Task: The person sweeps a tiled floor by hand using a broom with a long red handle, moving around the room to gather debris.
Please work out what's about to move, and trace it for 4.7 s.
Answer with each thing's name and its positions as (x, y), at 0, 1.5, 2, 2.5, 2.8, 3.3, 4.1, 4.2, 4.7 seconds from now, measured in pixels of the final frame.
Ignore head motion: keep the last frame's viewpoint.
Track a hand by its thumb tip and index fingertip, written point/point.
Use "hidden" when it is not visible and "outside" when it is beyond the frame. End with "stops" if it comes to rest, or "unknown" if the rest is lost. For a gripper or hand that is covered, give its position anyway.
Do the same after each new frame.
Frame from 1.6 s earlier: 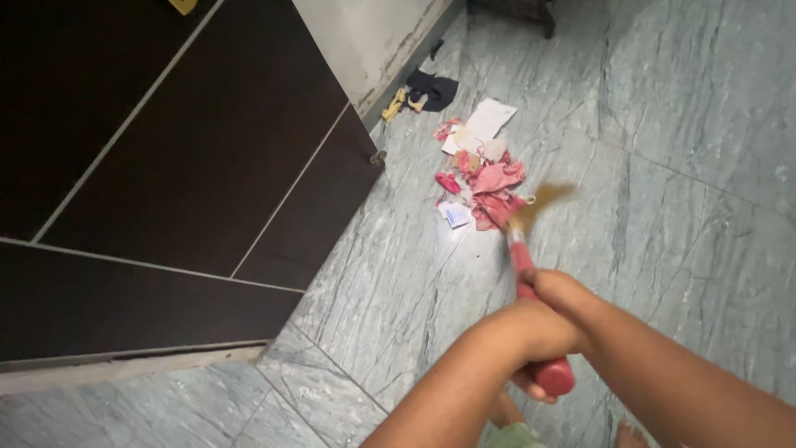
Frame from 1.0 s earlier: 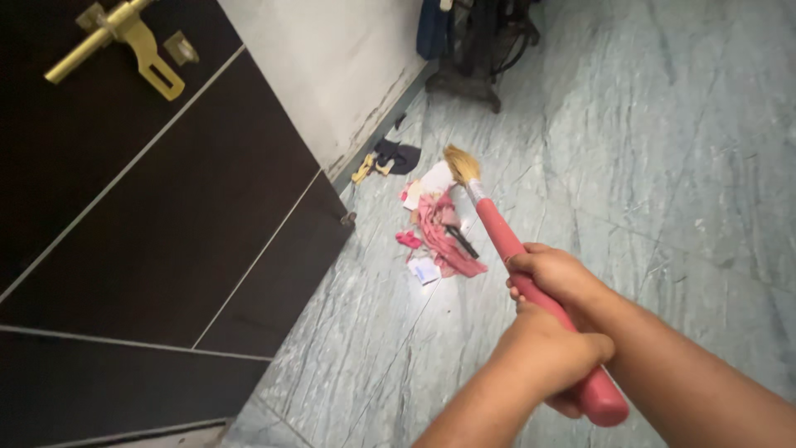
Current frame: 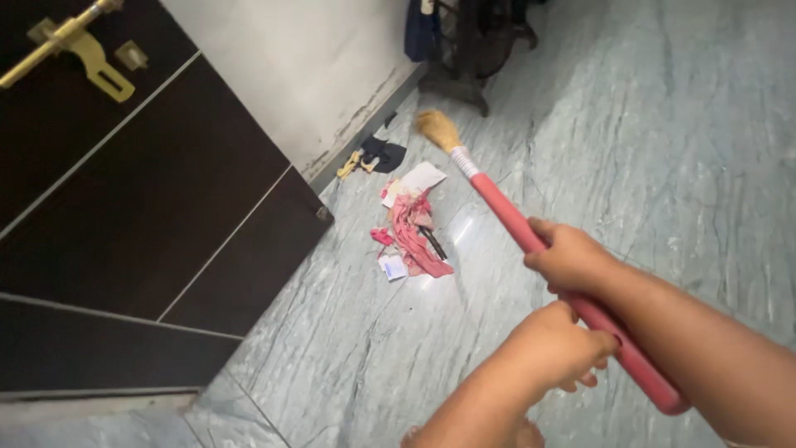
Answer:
grass broom with red handle: (516, 224) (523, 312) (505, 294) (484, 250) (484, 235) (497, 196) (527, 196) (531, 194) (540, 175)
pink cloth scraps: (414, 233) (414, 233) (403, 232) (401, 201) (398, 195) (401, 213) stops
small white and blue paper: (393, 266) (393, 266) (381, 258) (371, 221) (367, 212) stops
narrow black strip: (433, 243) (433, 243) (432, 250) (442, 256) (432, 252) stops
left hand: (611, 346)/(597, 338) (570, 378)/(567, 381) (516, 337)/(522, 340) (417, 274)/(422, 268) (464, 278)/(468, 267) (491, 241)/(493, 245) (506, 216)/(516, 226) (504, 215)/(513, 224) (488, 220)/(493, 228)
right hand: (529, 265)/(530, 221) (539, 321)/(537, 327) (518, 302)/(518, 310) (490, 255)/(489, 262) (494, 248)/(491, 247) (500, 204)/(488, 202) (541, 212)/(521, 199) (543, 209)/(522, 194) (544, 187)/(530, 174)

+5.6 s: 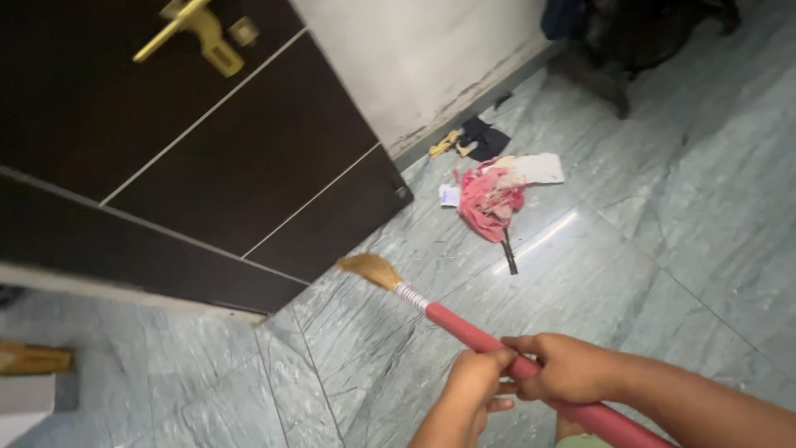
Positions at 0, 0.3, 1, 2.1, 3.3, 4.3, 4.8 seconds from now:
grass broom with red handle: (475, 339) (430, 371) outside (365, 406) (370, 366) (513, 290) (477, 352)
left hand: (508, 352)/(515, 355) (455, 378)/(464, 381) outside (428, 422)/(453, 424) (416, 411)/(420, 409) (560, 391)/(551, 376) (545, 413)/(564, 426)
right hand: (524, 394)/(501, 341) (462, 425)/(449, 375) outside outside/(432, 439) (404, 428)/(392, 419) (548, 406)/(531, 373) (532, 435)/(514, 419)

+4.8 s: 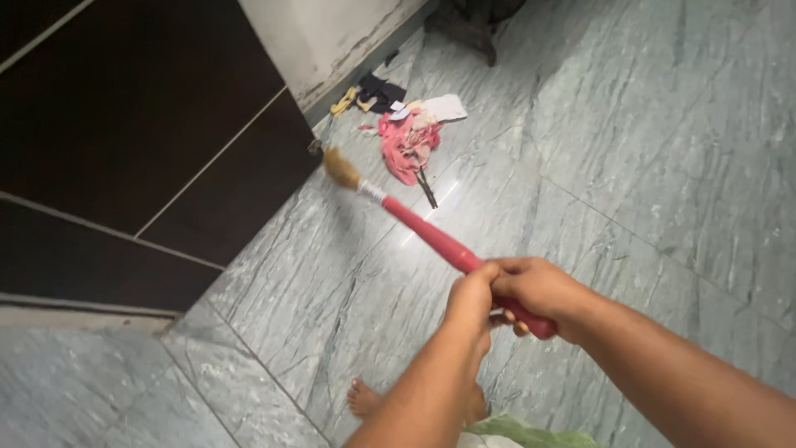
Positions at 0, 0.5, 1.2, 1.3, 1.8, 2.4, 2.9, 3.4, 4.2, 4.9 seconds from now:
grass broom with red handle: (429, 234) (347, 333) (316, 317) (319, 310) (343, 283) (455, 176) (464, 145) (374, 247) (388, 349) (343, 299)
left hand: (496, 269)/(513, 276) (417, 331)/(432, 333) (370, 374)/(382, 369) (370, 378)/(382, 372) (391, 372)/(402, 368) (400, 362)/(411, 363) (423, 301)/(436, 302) (431, 264)/(443, 272) (452, 377)/(456, 389) (421, 347)/(423, 358)
right hand: (490, 285)/(472, 282) (409, 353)/(403, 358) (378, 337)/(385, 337) (380, 330)/(386, 332) (398, 306)/(396, 303) (502, 214)/(501, 221) (505, 199)/(503, 217) (444, 308)/(448, 312) (431, 407)/(431, 411) (399, 399)/(405, 405)

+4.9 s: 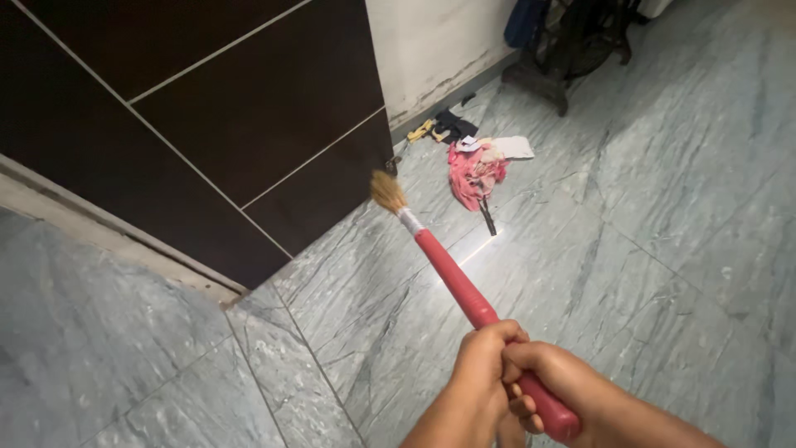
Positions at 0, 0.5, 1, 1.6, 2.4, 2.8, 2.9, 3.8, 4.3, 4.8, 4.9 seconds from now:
grass broom with red handle: (453, 276) (465, 312) (510, 255) (681, 253) outside (646, 362) (620, 327) (634, 234) outside outside outside
left hand: (519, 331)/(520, 342) (522, 348)/(531, 361) (569, 296)/(574, 311) (692, 337)/(690, 340) outside (631, 392)/(620, 395) (616, 360)/(607, 365) (619, 311)/(621, 309) (759, 445)/outside outside outside
right hand: (505, 369)/(510, 374) (514, 390)/(522, 399) (561, 326)/(561, 338) (740, 318)/(709, 384) outside (603, 369)/(590, 380) (584, 338)/(574, 350) (598, 259)/(593, 269) (730, 386)/(727, 392) outside outside

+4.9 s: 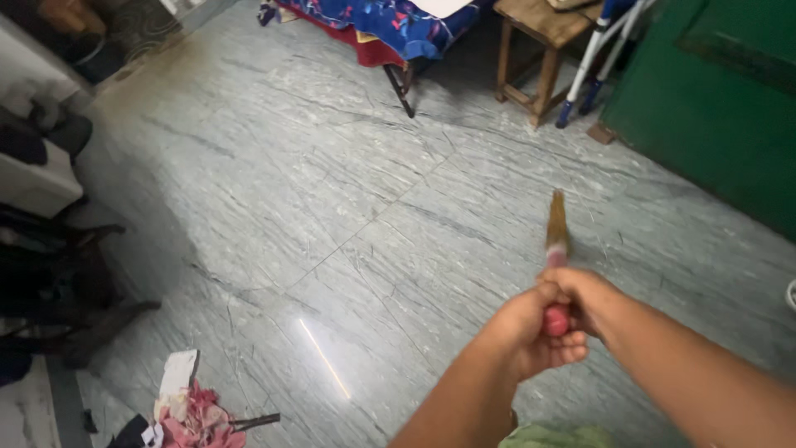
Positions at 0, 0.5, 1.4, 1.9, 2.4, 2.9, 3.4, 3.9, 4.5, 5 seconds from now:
grass broom with red handle: (556, 259) (542, 277) (312, 298) (215, 324) (261, 227) (334, 134) (382, 159) (377, 194) (264, 274) (196, 320)
left hand: (564, 293)/(574, 308) (555, 330)/(558, 340) (340, 341)/(339, 348) (253, 329)/(266, 332) (313, 234)/(319, 233) (384, 176)/(368, 188) (404, 191)/(394, 203) (420, 222)/(406, 240) (306, 294)/(304, 311) (268, 301)/(269, 317)
right hand: (540, 274)/(542, 293) (546, 292)/(537, 322) (331, 309)/(354, 319) (241, 318)/(264, 332) (280, 244)/(285, 251) (346, 175)/(352, 173) (381, 194)/(385, 199) (382, 236)/(389, 243) (284, 322)/(296, 325) (227, 320)/(236, 320)

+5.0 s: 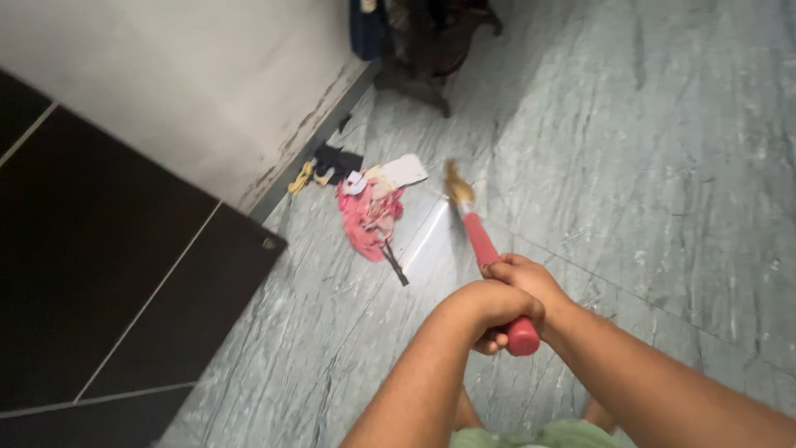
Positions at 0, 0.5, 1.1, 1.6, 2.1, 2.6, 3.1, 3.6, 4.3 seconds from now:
grass broom with red handle: (480, 241) (632, 234) outside outside (613, 221) (505, 195) (643, 135) outside outside
left hand: (539, 325)/(521, 331) (701, 346)/(675, 341) outside outside (647, 276)/(640, 292) (565, 231)/(559, 251) (727, 186)/(712, 199) outside outside
right hand: (489, 267)/(488, 267) (639, 266)/(633, 262) outside outside/(780, 361) (601, 252)/(600, 264) (511, 219)/(513, 233) (646, 161)/(636, 178) outside outside

